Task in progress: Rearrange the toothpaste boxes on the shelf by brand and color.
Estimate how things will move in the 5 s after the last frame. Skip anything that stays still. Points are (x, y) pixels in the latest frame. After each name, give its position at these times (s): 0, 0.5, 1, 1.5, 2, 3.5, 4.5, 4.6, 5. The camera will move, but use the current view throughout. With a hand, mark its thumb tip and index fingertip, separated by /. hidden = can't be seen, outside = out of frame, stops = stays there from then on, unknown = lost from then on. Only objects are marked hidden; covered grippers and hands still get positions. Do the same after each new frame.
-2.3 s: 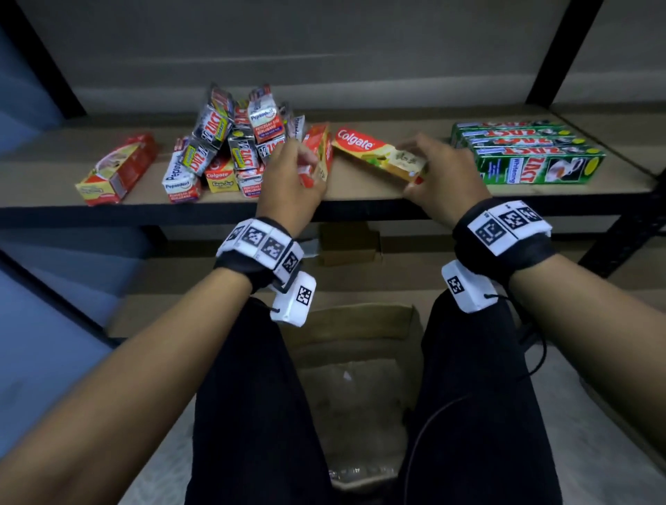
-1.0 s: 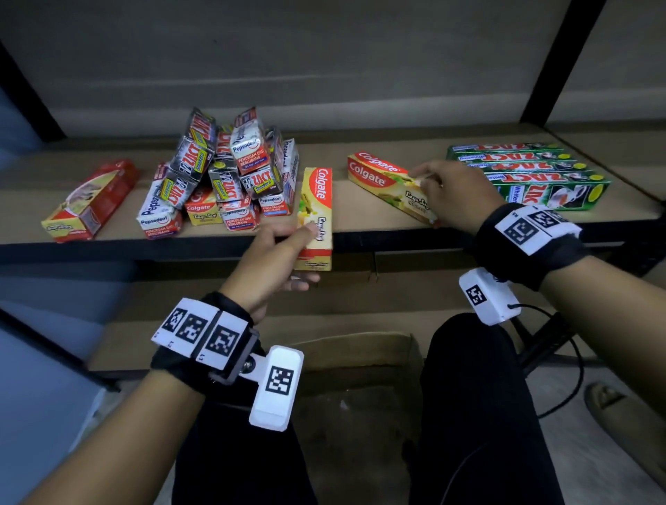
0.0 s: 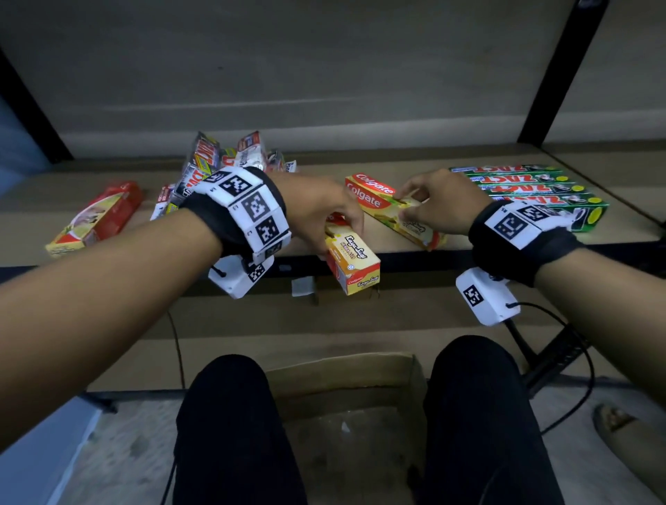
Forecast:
red and yellow Colgate box: (393, 211) (402, 213) (385, 209) (377, 201) (381, 191) (405, 178) stops
red and yellow Colgate box: (350, 253) (371, 237) (371, 234) (371, 232) (381, 215) (404, 199) stops
left hand: (334, 256)/(361, 237) (361, 260)/(372, 217) (377, 259)/(376, 222) (337, 241)/(361, 187) (346, 226)/(359, 179) (372, 209)/(374, 173) (304, 197)/(306, 168) (284, 195)/(287, 167) (217, 213)/(201, 161)
right hand: (397, 213)/(393, 194) (402, 215)/(389, 195) (397, 204)/(384, 196) (391, 240)/(391, 196) (429, 226)/(403, 194) (449, 197)/(420, 174) (320, 201)/(308, 176) (306, 205)/(293, 177) (243, 208)/(228, 166)

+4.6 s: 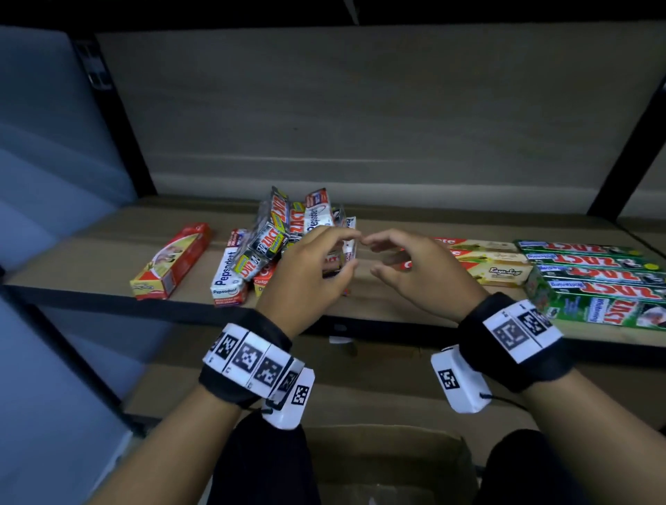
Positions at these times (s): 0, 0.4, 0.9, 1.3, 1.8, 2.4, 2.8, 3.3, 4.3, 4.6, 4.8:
red and yellow Colgate box: (171, 261) (171, 261) (171, 261) (171, 261) (171, 261) (171, 261) (182, 246) (186, 249) (187, 259) (186, 265) (188, 266)
red and yellow Colgate box: (262, 281) (262, 281) (262, 281) (262, 281) (262, 281) (263, 281) (255, 293) (257, 293) (260, 292) (253, 301) (242, 301)
silver and black Zact box: (248, 264) (248, 265) (248, 266) (228, 253) (212, 246) (222, 246) stops
silver and black Zact box: (271, 224) (271, 224) (265, 226) (261, 226) (247, 235) (251, 234) (253, 242) stops
left hand: (354, 262)/(361, 235) (286, 269)/(280, 222) (262, 276)/(249, 237) (237, 262)/(232, 232) (213, 260)/(210, 232) (205, 268)/(209, 236) (186, 284)/(191, 272) (186, 295)/(192, 288) (174, 314)/(185, 278) (175, 317)/(182, 282) (168, 303)/(170, 271)
right hand: (372, 271)/(363, 243) (313, 270)/(305, 230) (275, 262)/(258, 212) (263, 258)/(261, 225) (248, 263)/(257, 230) (263, 281)/(265, 251) (265, 294)/(263, 285) (263, 293)/(262, 286) (264, 310)/(263, 283) (261, 308)/(259, 286) (242, 309)/(241, 283)

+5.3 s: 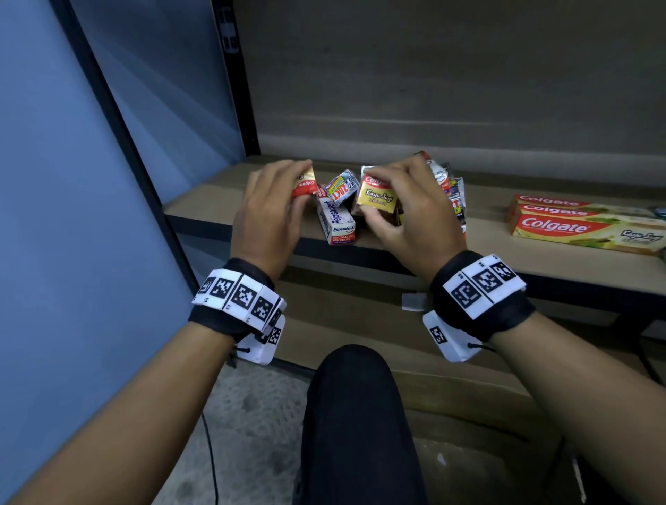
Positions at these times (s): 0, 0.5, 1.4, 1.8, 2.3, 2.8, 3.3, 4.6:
red and yellow Colgate box: (304, 182) (340, 147) (614, 130) (629, 206) (600, 215) (567, 221) (576, 230) (579, 245)
red and yellow Colgate box: (377, 194) (412, 183) (621, 170) (637, 245) (620, 252) (623, 257) (632, 220) (663, 171)
left hand: (302, 194)/(304, 164) (326, 152)/(323, 111) (530, 156)/(547, 111) (572, 246)/(594, 208) (608, 278)/(609, 240) (534, 271)/(575, 231) (541, 262)/(574, 229) (556, 283)/(565, 239)
right hand: (368, 205)/(373, 173) (431, 167)/(443, 135) (646, 194)/outside (659, 277)/(661, 235) (647, 294)/(646, 263) (634, 291)/(639, 253) outside (635, 178)/outside

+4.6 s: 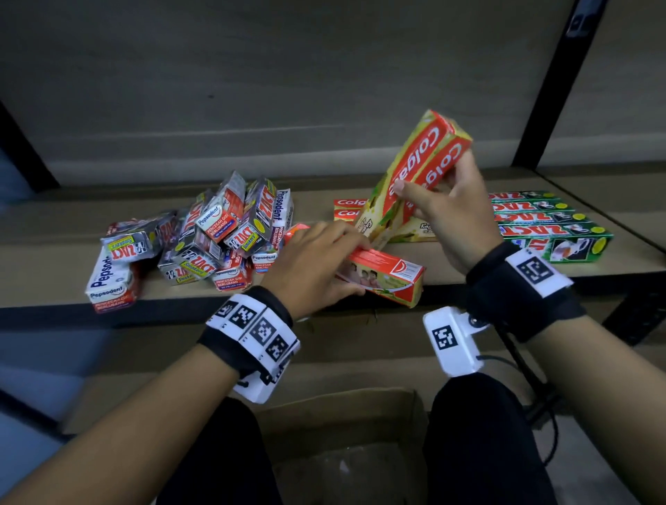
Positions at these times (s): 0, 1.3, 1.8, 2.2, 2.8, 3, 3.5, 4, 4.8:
red and yellow Colgate box: (356, 266) (380, 272) (382, 275) (376, 264) (374, 277) (376, 275) (377, 263) (392, 254) (402, 253)
red and yellow Colgate box: (414, 177) (383, 238) (379, 233) stops
left hand: (364, 296)/(365, 248) (342, 283)/(351, 247) (341, 280)/(346, 244) (332, 282)/(341, 235) (326, 298)/(340, 246) (329, 289)/(340, 247) (326, 267)/(332, 224) (349, 263)/(341, 219) (364, 267)/(352, 220)
right hand: (398, 185)/(424, 155) (366, 226)/(348, 221) (401, 285)/(384, 252) (408, 283)/(391, 244) (413, 314)/(391, 261) (417, 303)/(400, 260) (430, 274)/(420, 252) (448, 260)/(435, 241) (456, 260)/(445, 236)

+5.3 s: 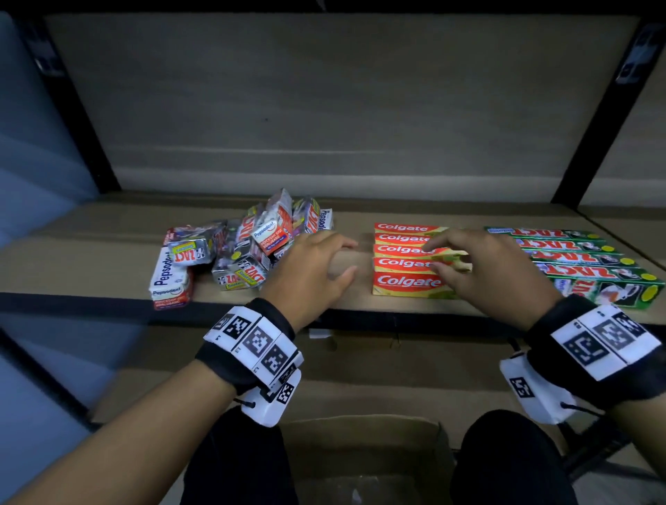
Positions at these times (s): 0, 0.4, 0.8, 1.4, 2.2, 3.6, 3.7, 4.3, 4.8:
white and red Pepsodent box: (274, 222) (274, 222) (267, 215) (252, 214) (95, 246) outside stops
white and red Pepsodent box: (325, 220) (325, 220) (325, 220) (325, 220) (325, 220) (306, 238) (307, 236) (326, 228) (272, 176)
silver and black Zact box: (248, 245) (248, 245) (248, 245) (248, 245) (248, 245) (248, 235) (250, 233) (251, 231) (248, 237)
silver and black Zact box: (304, 219) (304, 219) (304, 219) (304, 219) (304, 219) (295, 236) (296, 235) (282, 233) (219, 243)
left hand: (354, 269)/(354, 247) (279, 272)/(263, 223) (254, 289)/(229, 242) (238, 289)/(222, 241) (150, 281)/(146, 239) (275, 280)/(268, 243) (273, 276)/(268, 253) (268, 270)/(263, 246) (258, 264)/(243, 221)
right hand: (430, 269)/(424, 250) (297, 246)/(289, 209) (280, 262)/(250, 227) (252, 232)/(247, 202) (139, 278)/(126, 251) (290, 275)/(309, 232) (295, 273)/(312, 236) (339, 225)/(335, 209) (321, 166)/(306, 135)

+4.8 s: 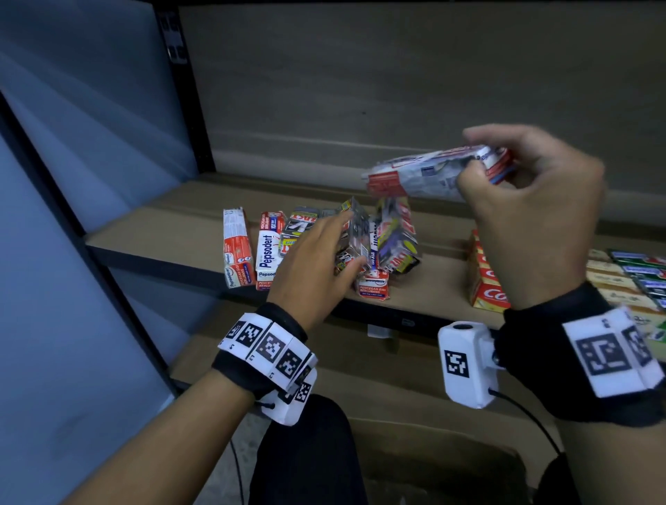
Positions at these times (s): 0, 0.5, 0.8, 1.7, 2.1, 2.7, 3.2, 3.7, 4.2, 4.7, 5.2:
white and red Pepsodent box: (437, 174) (289, 217) (255, 221) (249, 231) stops
white and red Pepsodent box: (374, 266) (374, 266) (374, 266) (372, 252) (377, 252) (410, 247) (352, 198) (286, 218) (280, 215) stops
silver and black Zact box: (355, 231) (351, 235) (349, 237) (349, 237) (349, 237) (348, 238) (346, 254) (346, 254) (346, 254) (375, 252) (402, 272)
silver and black Zact box: (396, 235) (396, 235) (396, 235) (396, 235) (396, 235) (396, 235) (396, 235) (396, 235) (396, 235) (417, 252) (423, 252)
left hand: (365, 259)/(354, 215) (286, 240)/(280, 201) (264, 255)/(256, 213) (279, 261)/(259, 217) (285, 277)/(262, 216) (349, 286)/(354, 239) (337, 288)/(340, 263) (266, 266)/(249, 233) (264, 253)/(261, 226) (375, 290)/(379, 254) (371, 274)/(399, 253)
right hand: (478, 166)/(467, 132) (311, 219)/(300, 198) (262, 236)/(265, 217) (354, 288)/(381, 255) (368, 288)/(375, 264) (414, 259)/(415, 239) (366, 219)/(363, 194) (286, 235)/(285, 218) (279, 228)/(277, 205) (408, 247)/(398, 230) (403, 259)/(412, 248)

